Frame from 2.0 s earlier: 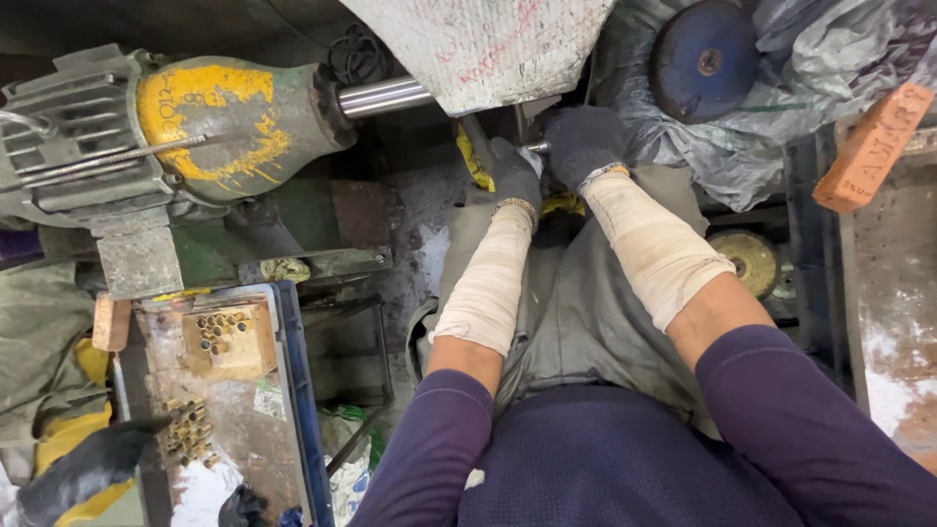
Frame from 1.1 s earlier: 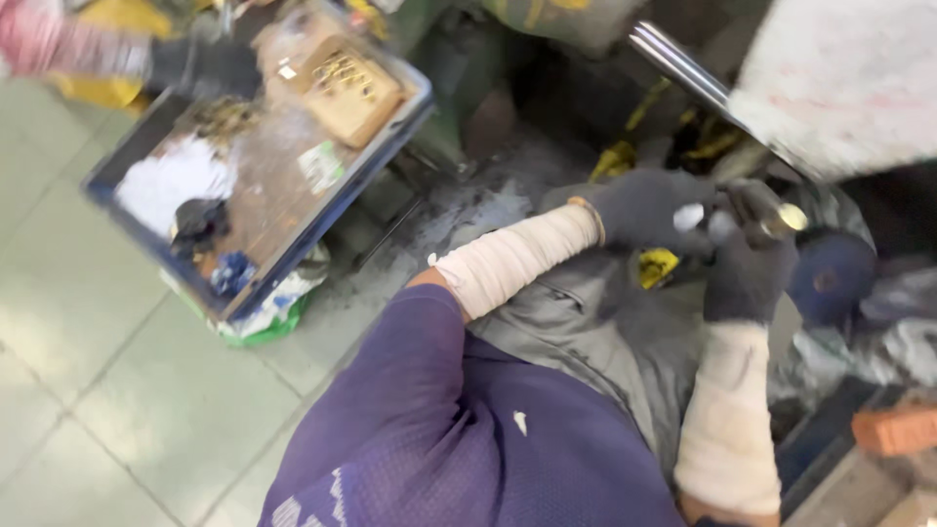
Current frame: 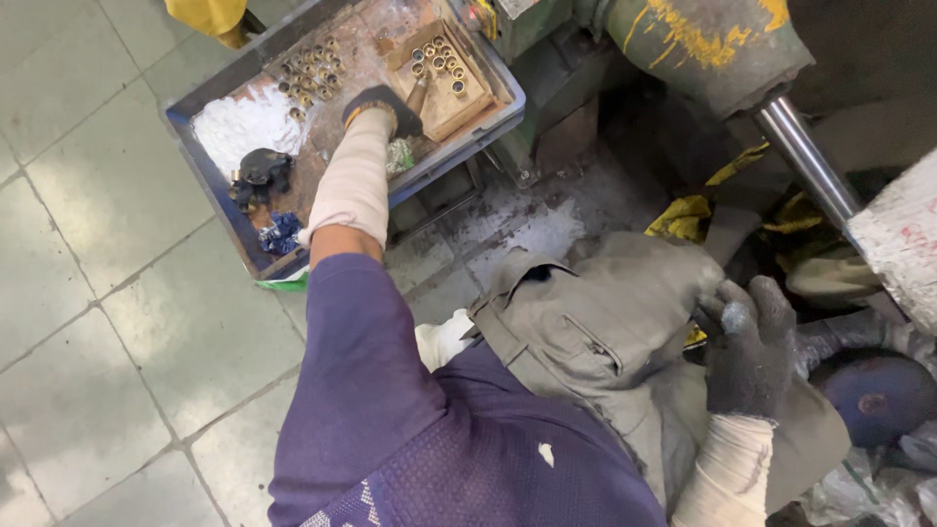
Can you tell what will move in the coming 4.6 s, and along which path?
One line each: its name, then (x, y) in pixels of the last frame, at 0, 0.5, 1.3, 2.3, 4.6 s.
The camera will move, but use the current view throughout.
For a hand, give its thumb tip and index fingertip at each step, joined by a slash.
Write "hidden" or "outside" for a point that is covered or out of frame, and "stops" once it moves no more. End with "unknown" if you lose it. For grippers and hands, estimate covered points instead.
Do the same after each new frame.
wooden-handled holder tool with brass tip: (417, 97) (507, 140) (404, 73) hidden outside
left hand: (423, 117)/(392, 116) (508, 182)/(490, 180) (403, 75)/(389, 84) (397, 19)/(394, 30) (794, 304)/(816, 290)
right hand: (738, 307)/(755, 278) (731, 305)/(743, 277) (639, 304)/(641, 266) (650, 293)/(650, 260) outside

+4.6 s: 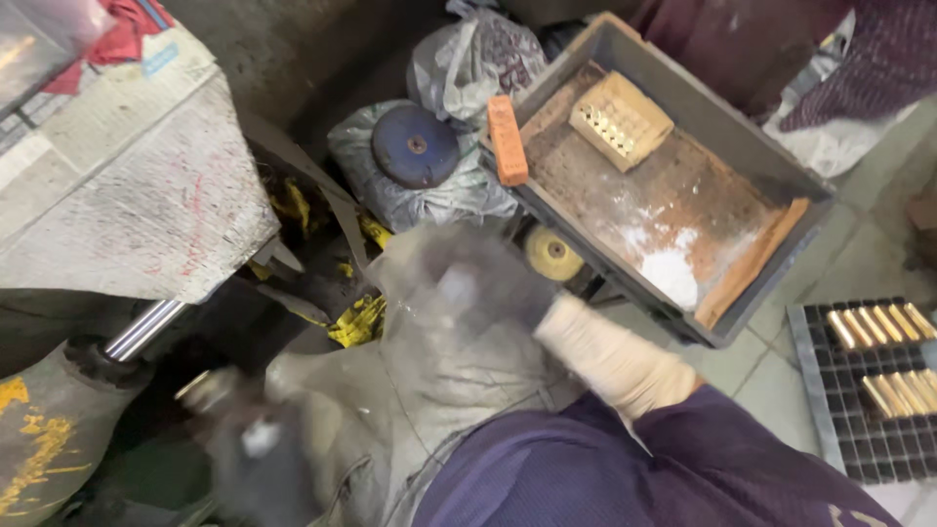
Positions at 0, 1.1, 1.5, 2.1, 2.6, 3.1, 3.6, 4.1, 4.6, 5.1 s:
wooden-handled holder tool with brass tip: (209, 392) (596, 211) stops
left hand: (285, 390)/(263, 386) (358, 347)/(336, 316) (347, 390)/(332, 342) outside/(345, 513) outside (250, 427)/(248, 407) (264, 402)/(266, 388) stops
right hand: (456, 251)/(435, 234) (501, 253)/(504, 224) (540, 228)/(536, 206) (575, 295)/(569, 275) (575, 331)/(568, 314) (557, 196)/(567, 173) (539, 218)/(552, 206) (540, 217)/(553, 211) stops

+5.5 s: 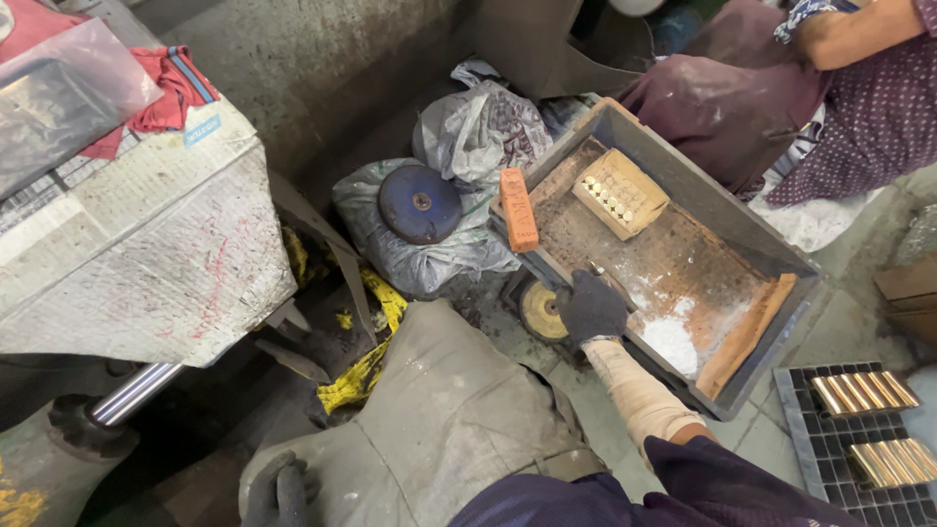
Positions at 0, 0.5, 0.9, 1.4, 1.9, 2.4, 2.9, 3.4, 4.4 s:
cardboard tray heaped with brass caps: hidden hidden hidden hidden hidden hidden hidden (816, 12) (697, 192)
right hand: (561, 288)/(574, 281) (562, 287)/(574, 282) (562, 290)/(575, 281) (562, 289)/(575, 279) (562, 291)/(574, 282) (562, 292)/(575, 285) (563, 291)/(577, 285) (562, 289)/(576, 271) (708, 231)/(698, 195)

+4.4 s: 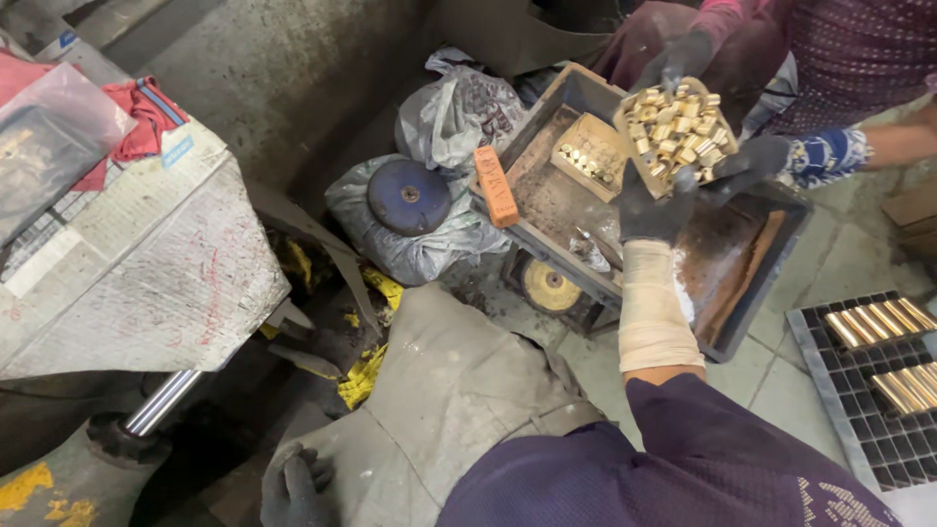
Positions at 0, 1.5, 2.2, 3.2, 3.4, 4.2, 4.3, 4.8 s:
cardboard tray heaped with brass caps: (675, 135) (399, 498) outside outside outside outside outside outside
left hand: (295, 462)/(299, 450) (378, 474)/(386, 428) outside outside outside outside outside outside
right hand: (689, 174)/(678, 141) (476, 445)/(440, 407) outside outside outside outside outside outside

